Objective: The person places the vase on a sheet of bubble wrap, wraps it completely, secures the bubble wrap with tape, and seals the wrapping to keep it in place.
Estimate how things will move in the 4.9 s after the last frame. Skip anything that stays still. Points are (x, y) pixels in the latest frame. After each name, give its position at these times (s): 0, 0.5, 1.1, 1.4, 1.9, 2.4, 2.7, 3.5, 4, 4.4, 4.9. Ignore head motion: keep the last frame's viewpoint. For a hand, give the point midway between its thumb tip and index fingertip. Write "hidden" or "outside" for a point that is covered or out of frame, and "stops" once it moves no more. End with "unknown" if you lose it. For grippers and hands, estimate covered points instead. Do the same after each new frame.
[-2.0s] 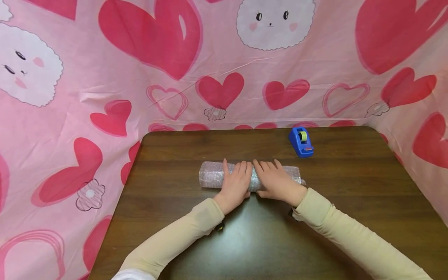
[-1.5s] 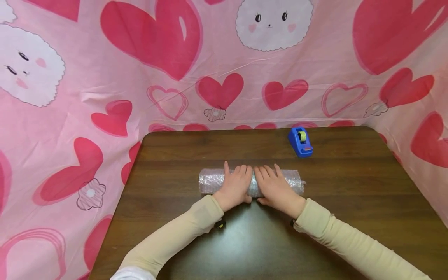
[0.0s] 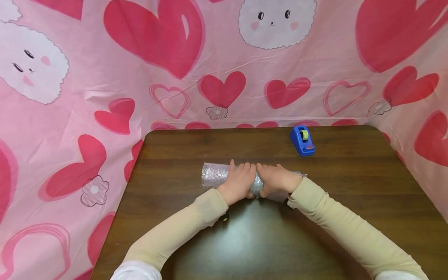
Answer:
left hand: (253, 185) (254, 182) (254, 183) (251, 182) (251, 182) (251, 182) (251, 177) stops
right hand: (260, 185) (258, 182) (259, 186) (258, 183) (258, 182) (259, 181) (257, 175) (275, 153) (312, 141) stops

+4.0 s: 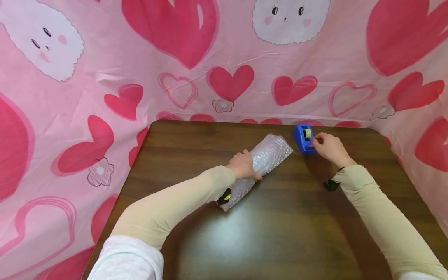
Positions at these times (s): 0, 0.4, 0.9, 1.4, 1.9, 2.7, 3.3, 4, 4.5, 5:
right hand: (315, 140) (317, 140) (314, 139) (314, 142) (318, 152) (316, 147) (315, 147) (313, 152) stops

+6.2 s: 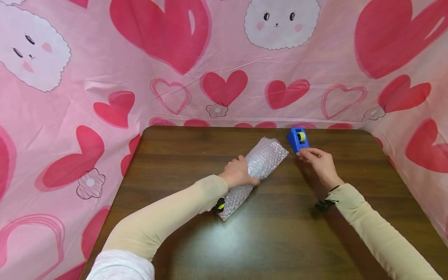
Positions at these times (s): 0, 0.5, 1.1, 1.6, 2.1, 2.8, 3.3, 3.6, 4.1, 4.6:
piece of clear tape: (298, 154) (295, 154) (291, 157) (293, 156) (279, 162) (265, 167) (263, 168) (268, 170) (262, 168) (259, 168)
right hand: (301, 152) (299, 153) (295, 157) (295, 157) (279, 164) (267, 168) (265, 171) (269, 172) (263, 169) (260, 170)

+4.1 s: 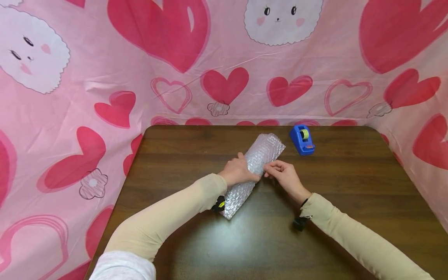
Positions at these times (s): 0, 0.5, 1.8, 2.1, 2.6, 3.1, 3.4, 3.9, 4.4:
left hand: (250, 167) (250, 167) (250, 168) (251, 169) (250, 167) (251, 168) (252, 168) (247, 158) (246, 160)
right hand: (265, 168) (263, 169) (264, 173) (264, 174) (263, 175) (265, 175) (267, 176) (274, 176) (265, 172)

